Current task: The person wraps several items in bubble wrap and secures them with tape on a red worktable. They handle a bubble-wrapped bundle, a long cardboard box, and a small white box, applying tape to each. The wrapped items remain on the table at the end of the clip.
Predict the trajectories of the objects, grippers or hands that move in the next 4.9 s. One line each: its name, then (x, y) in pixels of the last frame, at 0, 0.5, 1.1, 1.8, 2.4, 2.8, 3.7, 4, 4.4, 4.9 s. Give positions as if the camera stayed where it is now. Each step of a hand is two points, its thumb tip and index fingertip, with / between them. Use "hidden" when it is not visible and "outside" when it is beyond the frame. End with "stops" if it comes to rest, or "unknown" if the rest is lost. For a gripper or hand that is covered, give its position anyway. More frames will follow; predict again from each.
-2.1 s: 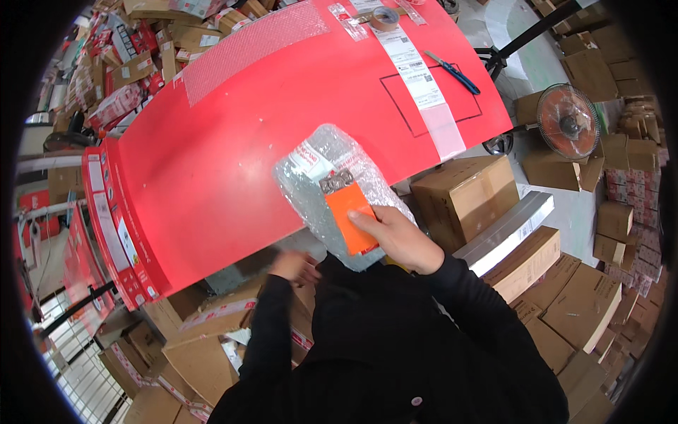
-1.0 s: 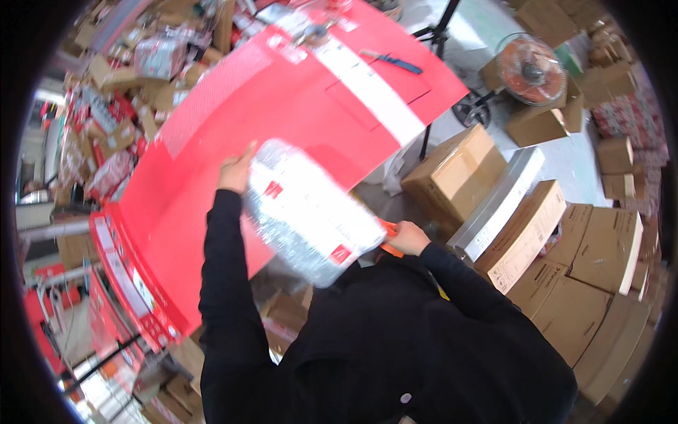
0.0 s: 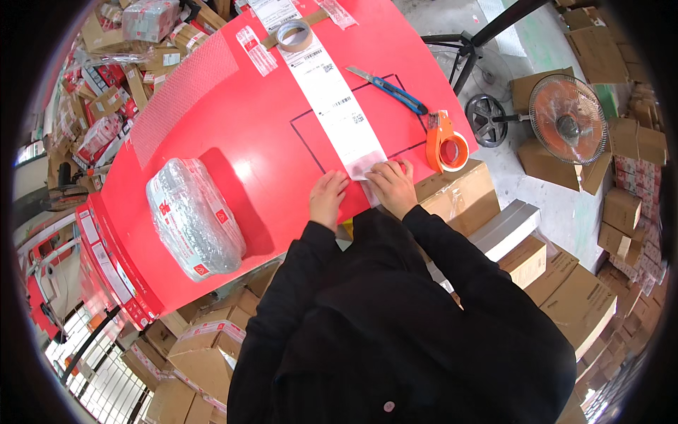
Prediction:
bubble-wrapped bundle: (195, 218) (195, 218) (195, 218) (195, 218) (196, 217) (190, 222) (64, 144) hidden hidden hidden
long strip of shipping labels: (336, 109) (342, 113) (350, 123) (343, 130) stops
white shipping label: (347, 129) (361, 144) (373, 108) (222, 281) (180, 207) (181, 177) hidden hidden hidden hidden
left hand: (336, 173)/(335, 170) (360, 178)/(360, 171) (371, 207)/(367, 208) (220, 298)/(223, 275) (201, 247)/(202, 234) (204, 246)/(203, 236) (90, 195)/(90, 182) (232, 251)/(221, 231) outside/(307, 420) (326, 414)/(327, 411)
right hand: (373, 183)/(370, 174) (374, 188)/(375, 175) (371, 78)/(371, 75) (228, 274)/(219, 266) (163, 228)/(167, 219) (176, 217)/(166, 193) (94, 154)/(96, 139) (189, 164)/(193, 154) (249, 372)/(244, 365) (307, 417)/(294, 403)

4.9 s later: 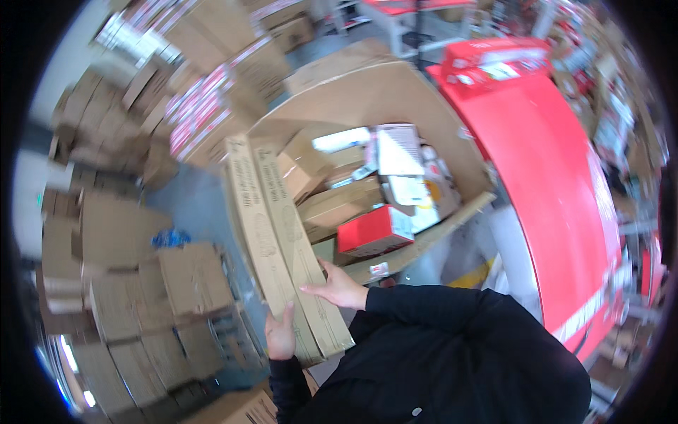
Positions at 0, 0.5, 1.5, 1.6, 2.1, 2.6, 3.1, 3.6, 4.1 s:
orange tape dispenser: (562, 371) (562, 371) (562, 371) (562, 371) (562, 371) (562, 371) (555, 372) (516, 365) (479, 341)
pair of long cardboard boxes: (284, 249) (579, 238) (565, 270) (567, 269) (571, 269) (569, 275) (560, 264) (575, 290) (569, 290)
left hand: (289, 308)/(278, 300) (528, 272)/(526, 247) (538, 294)/(538, 275) (538, 290)/(541, 272) (543, 292)/(545, 272) (537, 304)/(536, 282) (518, 291)/(512, 279) (522, 344)/(525, 344) (539, 304)/(543, 299)
right hand: (301, 288)/(309, 256) (549, 295)/(567, 276) (545, 293)/(547, 286) (549, 292)/(551, 284) (555, 294)/(556, 285) (544, 299)/(540, 292) (553, 360)/(552, 369) (486, 371)/(502, 364) (470, 338)/(465, 337)

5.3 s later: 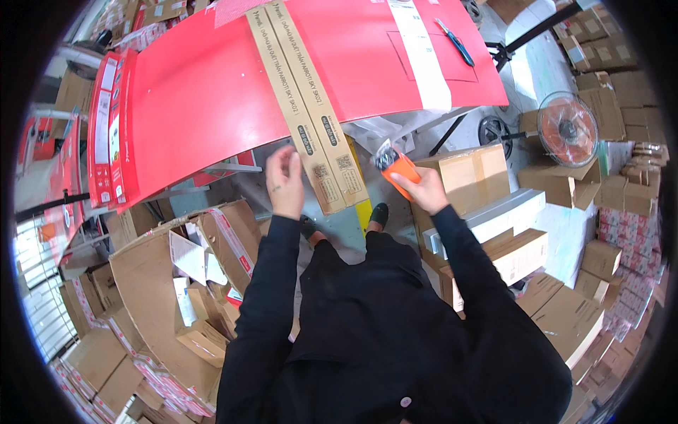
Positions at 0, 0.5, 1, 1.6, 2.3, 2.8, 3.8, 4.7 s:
orange tape dispenser: (397, 170) (363, 198) (379, 167) (370, 167) (363, 166) (383, 188) (417, 224) (380, 173)
pair of long cardboard boxes: (307, 106) (307, 106) (297, 111) (301, 112) (294, 111) (288, 113) (317, 108) (319, 120)
left hand: (302, 158)/(297, 149) (315, 206)/(325, 204) (317, 200)/(322, 194) (339, 122)/(326, 112) (326, 135)/(316, 122) (318, 136)/(312, 118) (309, 96)/(341, 89) (318, 199)/(326, 197)
right hand: (388, 181)/(395, 178) (367, 205)/(389, 189) (373, 162)/(380, 159) (351, 175)/(358, 159) (383, 152)/(372, 142) (326, 184)/(331, 181) (418, 210)/(422, 224) (375, 167)/(378, 167)

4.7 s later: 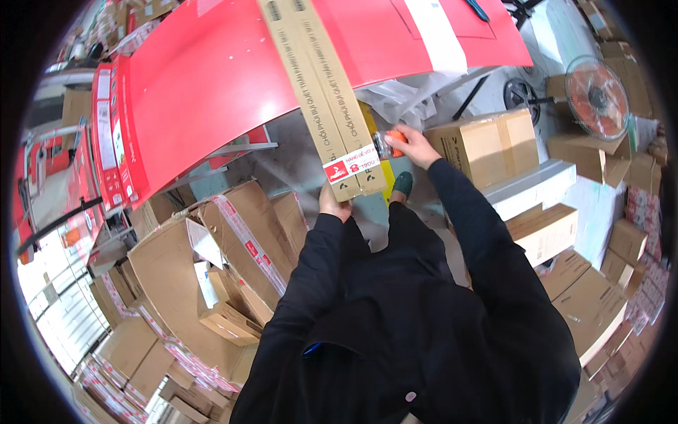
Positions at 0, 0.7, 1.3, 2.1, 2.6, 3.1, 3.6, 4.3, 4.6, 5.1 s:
orange tape dispenser: (391, 144) (394, 141) (398, 137) (395, 177) (510, 41) stops
long strip of shipping labels: (438, 35) (438, 35) (438, 35) (438, 35) (438, 35) outside outside (419, 15) (425, 1) (425, 1)
pair of long cardboard boxes: (323, 90) (305, 86) (303, 90) (296, 83) (269, 54) (275, 59) stops
white shipping label: hidden hidden hidden hidden hidden (423, 23) (421, 17) outside (332, 64) (284, 34)
left hand: (328, 174)/(337, 171) (361, 94)/(347, 82) (348, 97)/(333, 88) (350, 114)/(309, 87) (229, 131)/(224, 86) (419, 50)/(419, 56) (434, 36)/(435, 35) (428, 94)/(419, 93) (337, 59)/(347, 62) (237, 109)/(236, 100)
right hand: (386, 138)/(390, 136) (348, 161)/(347, 153) (476, 116)/(444, 88) (384, 167)/(398, 175) (493, 44)/(508, 46) (440, 67)/(440, 59) (442, 25)/(437, 19) outside (360, 49)/(363, 39) (272, 20)/(284, 15)

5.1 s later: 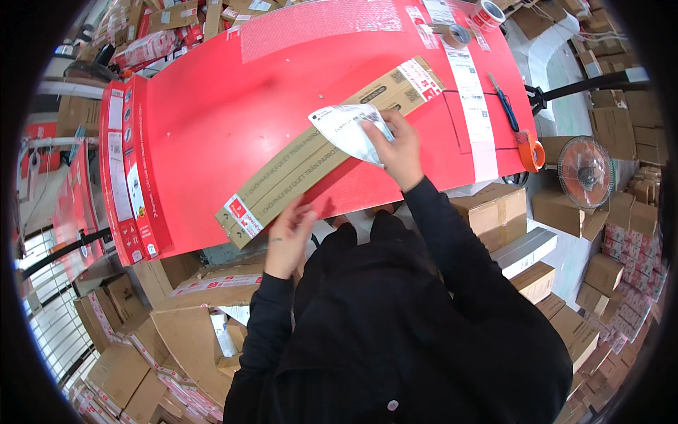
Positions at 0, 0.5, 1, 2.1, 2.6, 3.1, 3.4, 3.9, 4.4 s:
pair of long cardboard boxes: (326, 146) (330, 145) (342, 145) (293, 108) hidden hidden hidden hidden hidden
white shipping label: (353, 131) (341, 127) (356, 130) (279, 77) hidden hidden hidden hidden hidden
long blue and white product box: hidden hidden hidden hidden hidden (357, 337) (364, 333) (370, 323) (338, 139)
left hand: (310, 214)/(300, 196) (259, 194)/(238, 187) (277, 201)/(260, 197) (315, 215)/(302, 202) (103, 78)/(103, 86) (361, 333)/(357, 336) (371, 340)/(361, 345) (357, 336)/(349, 305) (376, 181)/(351, 147)
right hand: (359, 129)/(367, 121) (344, 130)/(349, 104) (308, 155)/(316, 131) (344, 229)/(338, 211) (190, 25)/(194, 8) (422, 201)/(403, 181) (422, 218)/(414, 199) (409, 267)/(399, 243) (476, 190)/(478, 172)

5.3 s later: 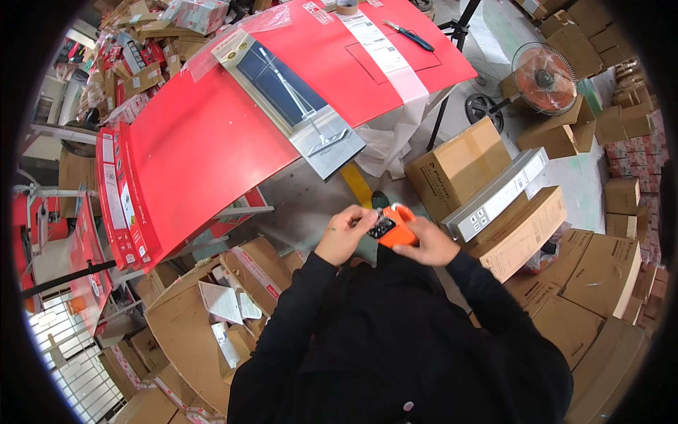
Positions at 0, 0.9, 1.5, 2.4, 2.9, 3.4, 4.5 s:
orange tape dispenser: (393, 228) (477, 172) (514, 145) (387, 192) (347, 203) (351, 207) (453, 56)
long strip of shipping labels: (387, 55) (387, 55) (387, 55) (387, 55) (387, 55) (387, 55) (375, 43)
long blue and white product box: (286, 101) (301, 105) (407, 62) (277, 95) (278, 106) (283, 121) (276, 89)
left hand: (374, 212)/(376, 213) (330, 152)/(316, 128) (400, 110)/(399, 46) (346, 155)/(343, 147) (310, 149)/(303, 138) (302, 164)/(281, 143) (391, 90)/(388, 93)
right hand: (397, 247)/(395, 223) (347, 188)/(345, 183) (516, 143)/(506, 148) (388, 204)/(393, 212) (348, 205)/(353, 218) (346, 193)/(348, 195) (406, 97)/(404, 90)

